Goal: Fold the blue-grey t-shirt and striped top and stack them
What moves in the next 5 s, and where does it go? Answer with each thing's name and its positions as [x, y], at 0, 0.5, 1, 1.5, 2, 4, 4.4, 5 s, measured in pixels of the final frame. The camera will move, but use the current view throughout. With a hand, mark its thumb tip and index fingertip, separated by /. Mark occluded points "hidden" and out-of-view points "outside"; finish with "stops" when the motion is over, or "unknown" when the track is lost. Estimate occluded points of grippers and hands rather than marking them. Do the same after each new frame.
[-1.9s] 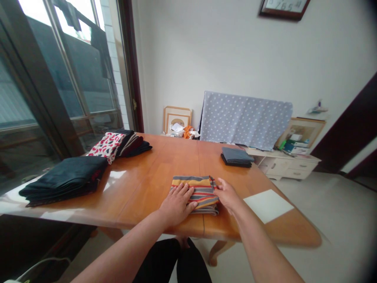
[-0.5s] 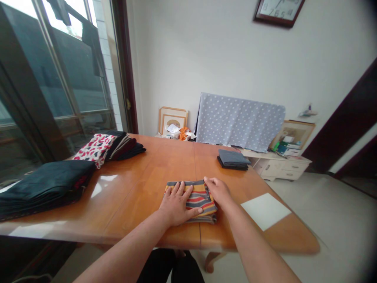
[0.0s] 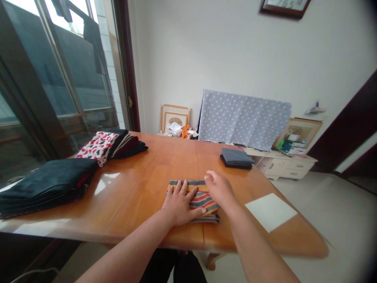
multicolour striped top: [194, 200] [192, 202] [193, 202] [193, 199] [200, 178] [197, 201] [196, 201] [203, 197]
left hand: [205, 211]/[197, 188] [192, 195]/[188, 182] [184, 190]/[183, 177] [186, 185]/[183, 180] [185, 184]/[188, 182] [178, 186]/[175, 187] [186, 194]/[179, 193] [191, 186]/[190, 187]
right hand: [205, 178]/[203, 174] [198, 195]/[199, 185] [206, 188]/[203, 182] [210, 185]/[207, 183] [218, 191]/[213, 186] [221, 190]/[221, 196] [208, 202]/[212, 200] [218, 195]/[215, 191]

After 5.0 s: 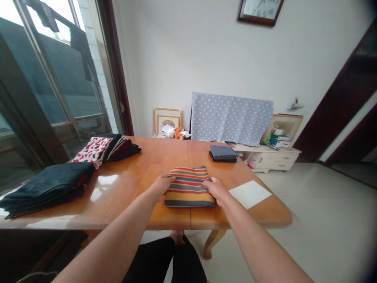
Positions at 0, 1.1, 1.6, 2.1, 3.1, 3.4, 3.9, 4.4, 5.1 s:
multicolour striped top: [189, 187] [224, 142] [223, 147] stops
left hand: [178, 179]/[178, 180] [216, 137]/[218, 138] [217, 143]/[219, 141] [216, 145]/[217, 140] [216, 141]/[215, 142] [204, 147]/[203, 152] [175, 186]/[175, 183] [145, 213]/[146, 205] [143, 221]/[145, 208]
right hand: [202, 184]/[201, 182] [233, 139]/[233, 139] unknown

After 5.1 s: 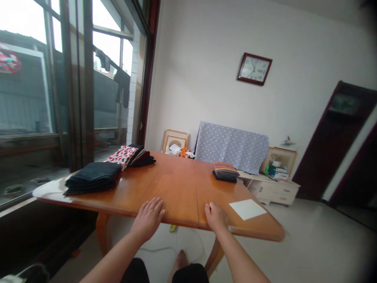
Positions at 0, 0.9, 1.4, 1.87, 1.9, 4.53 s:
black t-shirt with white logo: [95, 173] [95, 173] [99, 177] [100, 172] [100, 170] [175, 225]
left hand: [164, 212]/[164, 203] [140, 205]/[143, 203] [101, 179]/[99, 175] [107, 159]/[106, 162] [109, 155]/[107, 158] [155, 169]/[153, 169]

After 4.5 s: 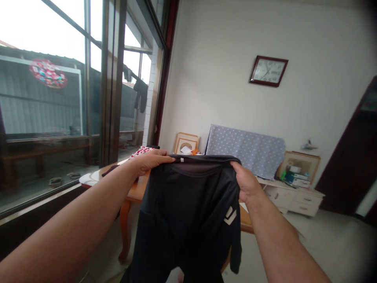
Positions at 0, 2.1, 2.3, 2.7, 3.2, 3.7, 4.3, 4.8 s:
black t-shirt with white logo: [188, 216] [195, 235] [199, 246] [181, 226] [177, 225] [199, 215] [198, 211] [201, 215]
left hand: [177, 160]/[174, 161] [192, 185]/[193, 187] [209, 230]/[209, 213] [185, 188]/[188, 188] [177, 177]/[181, 180] [178, 169]/[175, 167] unknown

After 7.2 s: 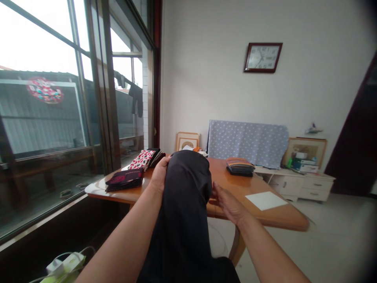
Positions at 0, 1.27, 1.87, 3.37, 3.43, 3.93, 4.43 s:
black t-shirt with white logo: [184, 214] [213, 201] [202, 194] [200, 223] [200, 220] [202, 212] [211, 213]
left hand: [174, 160]/[179, 159] [213, 183]/[217, 181] [200, 171]/[202, 167] [182, 177]/[180, 179] [180, 175]/[179, 177] [179, 168]/[180, 167] [194, 185]/[194, 180]
right hand: [215, 184]/[206, 189] [225, 172]/[217, 176] [226, 178]/[224, 180] [257, 155]/[252, 153] [259, 155]/[253, 153] [260, 154]/[255, 151] [258, 147]/[251, 146]

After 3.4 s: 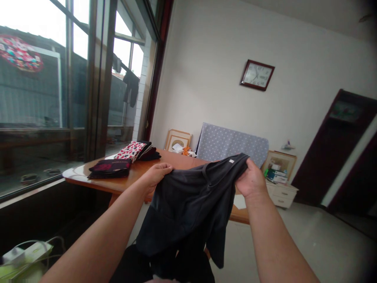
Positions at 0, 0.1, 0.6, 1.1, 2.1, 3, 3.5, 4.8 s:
black t-shirt with white logo: [188, 212] [188, 210] [191, 203] [199, 203] [184, 214] [185, 212] [194, 215] [217, 207]
left hand: [176, 169]/[174, 171] [175, 167]/[172, 170] [175, 160]/[175, 160] [187, 178]/[186, 174] [198, 163]/[197, 158] [170, 156]/[167, 154] [172, 168]/[171, 167] [218, 258]/[202, 236]
right hand: [244, 157]/[240, 156] [246, 157]/[242, 156] [247, 157]/[243, 154] [247, 150]/[241, 149] [216, 174]/[214, 178] [232, 174]/[232, 176] unknown

